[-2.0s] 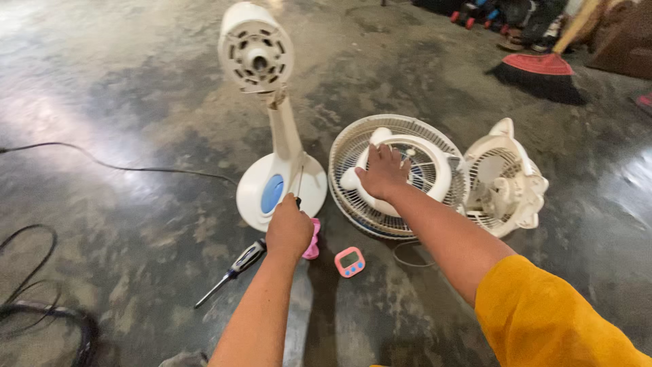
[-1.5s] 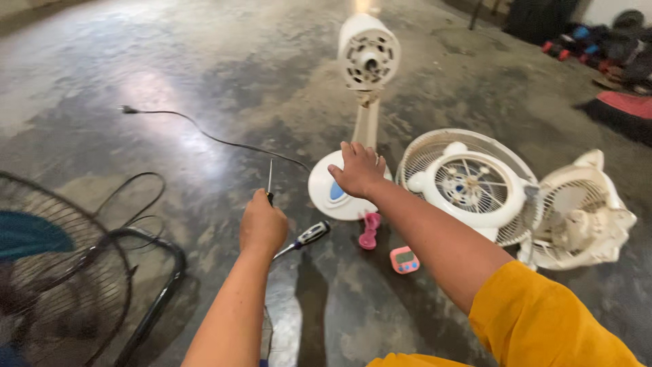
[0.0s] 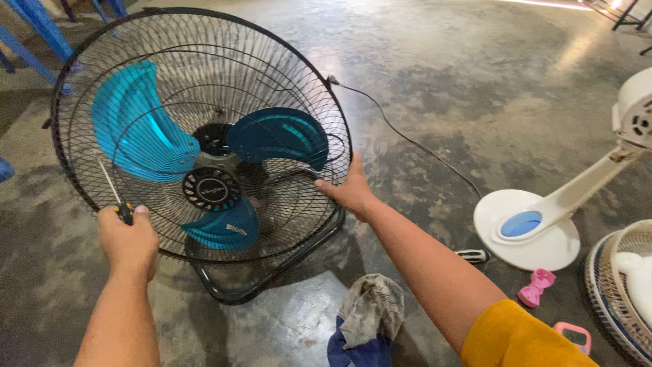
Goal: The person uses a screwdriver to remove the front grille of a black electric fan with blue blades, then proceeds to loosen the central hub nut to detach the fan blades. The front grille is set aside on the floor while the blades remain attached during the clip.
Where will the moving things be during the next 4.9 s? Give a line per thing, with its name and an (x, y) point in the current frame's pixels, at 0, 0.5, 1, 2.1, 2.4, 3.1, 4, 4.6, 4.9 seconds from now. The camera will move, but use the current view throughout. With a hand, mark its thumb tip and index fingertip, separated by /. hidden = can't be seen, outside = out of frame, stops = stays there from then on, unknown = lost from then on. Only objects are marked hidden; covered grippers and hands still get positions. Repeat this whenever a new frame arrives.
yellow and black screwdriver: (121, 204) (131, 215) (158, 209) (255, 179) (261, 179) (235, 170) (257, 106) (257, 88) (250, 69)
black fan with blue blades: (212, 153) (204, 150) (218, 150) (312, 136) (321, 138) (322, 138) (314, 134) (309, 133) (312, 128)
black wire front grille: (210, 178) (201, 177) (212, 181) (301, 162) (311, 164) (314, 163) (306, 157) (303, 159) (306, 155)
left hand: (143, 211)/(127, 213) (151, 210)/(142, 216) (177, 204)/(170, 211) (269, 179)/(261, 182) (276, 181)/(265, 185) (246, 181)/(232, 190) (257, 123)/(246, 114) (254, 102)/(254, 91) (246, 74)/(244, 70)
right hand: (317, 183)/(348, 147) (316, 179)/(339, 155) (330, 183)/(348, 155) (415, 188)/(441, 166) (425, 189)/(452, 168) (443, 166)/(453, 144) (365, 43)/(381, 27) (316, 27)/(318, 17) (327, 25)/(327, 18)

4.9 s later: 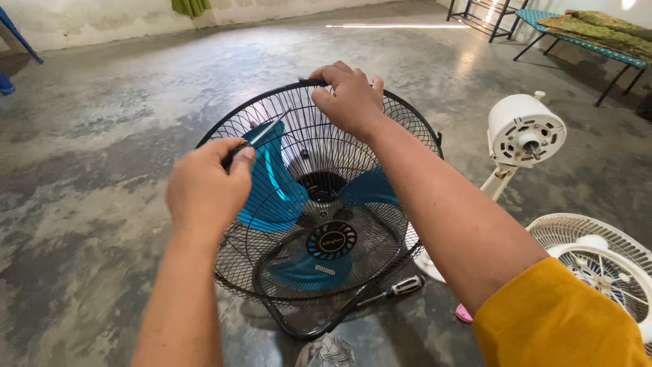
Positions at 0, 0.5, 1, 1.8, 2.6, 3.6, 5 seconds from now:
yellow and black screwdriver: (248, 146) (214, 108) (245, 97) (244, 93) (273, 66) (249, 71) (350, 103)
left hand: (246, 153)/(238, 146) (210, 115)/(215, 113) (240, 103)/(244, 98) (240, 98)/(240, 89) (253, 59)/(253, 59) (240, 68)/(245, 67) (347, 106)/(339, 101)
right hand: (318, 93)/(312, 84) (323, 99)/(319, 87) (324, 102)/(318, 89) (323, 105)/(317, 92) (315, 107)/(311, 86) (317, 107)/(312, 85) (419, 123)/(421, 116)

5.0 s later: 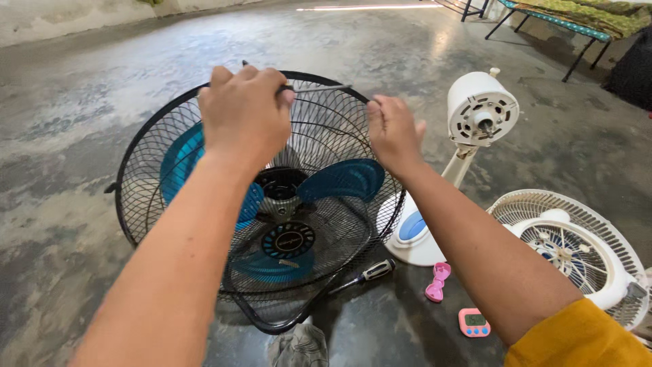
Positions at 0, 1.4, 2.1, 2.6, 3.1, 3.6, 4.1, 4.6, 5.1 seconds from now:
yellow and black screwdriver: (290, 90) (333, 86) (289, 105) (140, 130) (109, 207) (118, 200) (119, 196) (102, 238) (104, 232)
black fan with blue blades: (281, 197) (282, 201) (281, 199) (269, 202) stops
left hand: (287, 93)/(279, 89) (330, 101)/(303, 86) (283, 115)/(261, 72) (147, 130)/(117, 125) (108, 215)/(106, 222) (122, 202)/(129, 223) (120, 199)/(122, 209) (108, 245)/(105, 234) (115, 238)/(111, 231)
right hand: (371, 107)/(376, 100) (399, 129)/(397, 143) (321, 100)/(334, 78) (202, 127)/(208, 74) (159, 166)/(162, 98) (165, 167)/(167, 103) (166, 169)/(168, 103) (168, 167)/(167, 101) (173, 167)/(168, 101)

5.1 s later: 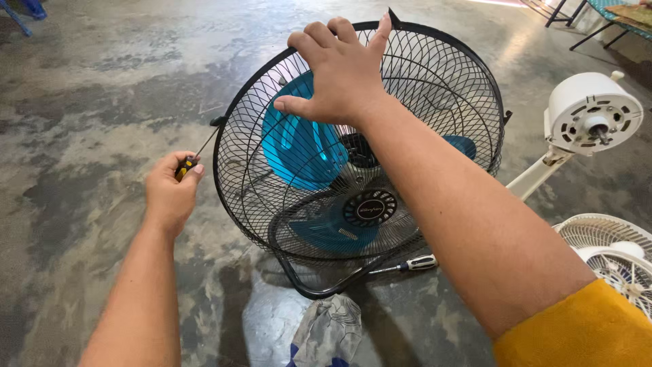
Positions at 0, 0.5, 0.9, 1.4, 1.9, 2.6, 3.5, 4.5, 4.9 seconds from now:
yellow and black screwdriver: (193, 160) (195, 157) (181, 146) (179, 139) (178, 136) (199, 221) (228, 228) (228, 225) (201, 209)
left hand: (200, 168)/(198, 161) (203, 165)/(200, 155) (189, 154)/(186, 142) (186, 152)/(183, 136) (185, 146)/(183, 129) (214, 223)/(205, 237) (231, 209)/(245, 224) (241, 218)/(248, 227) (213, 194)/(222, 206)
right hand: (283, 107)/(293, 40) (287, 107)/(297, 41) (295, 104)/(306, 40) (302, 99)/(313, 35) (304, 99)/(314, 36) (302, 92)/(312, 30) (284, 223)/(264, 194) (284, 244)/(257, 230) (329, 239)/(315, 223)

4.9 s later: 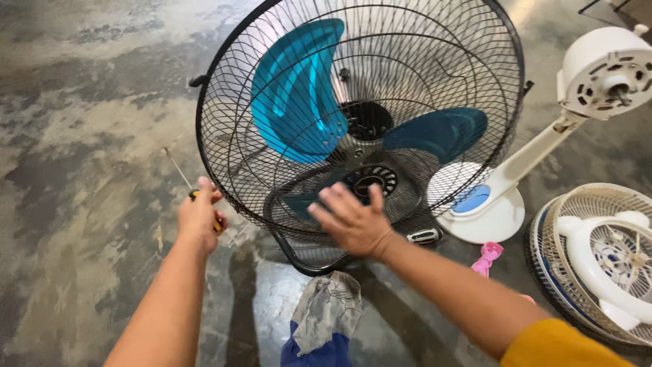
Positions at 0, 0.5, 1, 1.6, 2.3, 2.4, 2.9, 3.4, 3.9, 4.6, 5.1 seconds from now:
yellow and black screwdriver: (194, 194) (187, 171) (185, 169) (184, 164) (204, 190) (199, 187) (174, 182) (105, 201) outside outside outside
black wire front grille: (369, 175) (360, 176) (360, 178) (365, 183) (364, 194) (360, 194) (347, 199) (305, 207) (212, 234) (35, 281) (75, 290)
left hand: (205, 178)/(215, 191) (198, 152)/(204, 161) (198, 152)/(200, 158) (192, 143)/(206, 165) (196, 147)/(211, 174) (189, 148)/(206, 173) (167, 150)/(188, 175) (91, 163)/(122, 184) outside outside outside
right hand: (326, 222)/(311, 206) (507, 121)/(546, 109) (517, 124)/(493, 127) (523, 121)/(490, 126) (525, 125)/(497, 127) (523, 123)/(496, 126) (517, 122)/(500, 134) (481, 111)/(477, 135) (360, 113)/(362, 132) (113, 235)/(136, 194) (113, 297)/(123, 264)

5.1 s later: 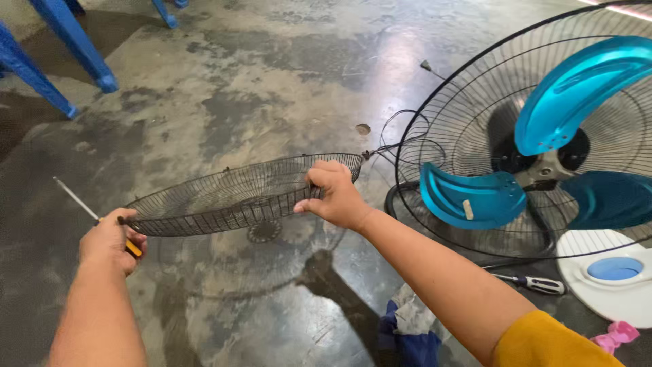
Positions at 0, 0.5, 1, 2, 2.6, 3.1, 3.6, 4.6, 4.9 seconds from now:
yellow and black screwdriver: (102, 221) (148, 237) (197, 243) (266, 188) (390, 161) (429, 169) (432, 170) (470, 138) (465, 138)
black fan with blue blades: (545, 163) (545, 163) (545, 163) (545, 163) (545, 163) (545, 163) (543, 177) (556, 182) (553, 180)
black wire front grille: (244, 201) (248, 197) (258, 198) stops
left hand: (130, 209)/(127, 219) (174, 251)/(173, 249) (208, 255)/(206, 258) (276, 198)/(252, 177) (401, 165)/(391, 147) (443, 172)/(431, 162) (448, 170)/(433, 165) (492, 142)/(477, 139) (488, 142)/(475, 143)
right hand: (296, 212)/(311, 190) (320, 223)/(316, 220) (302, 245)/(298, 224) (327, 223)/(324, 186) (454, 200)/(469, 171) (540, 201)/(552, 176) (533, 201)/(542, 188) (534, 212)/(539, 192) (545, 213)/(543, 189)

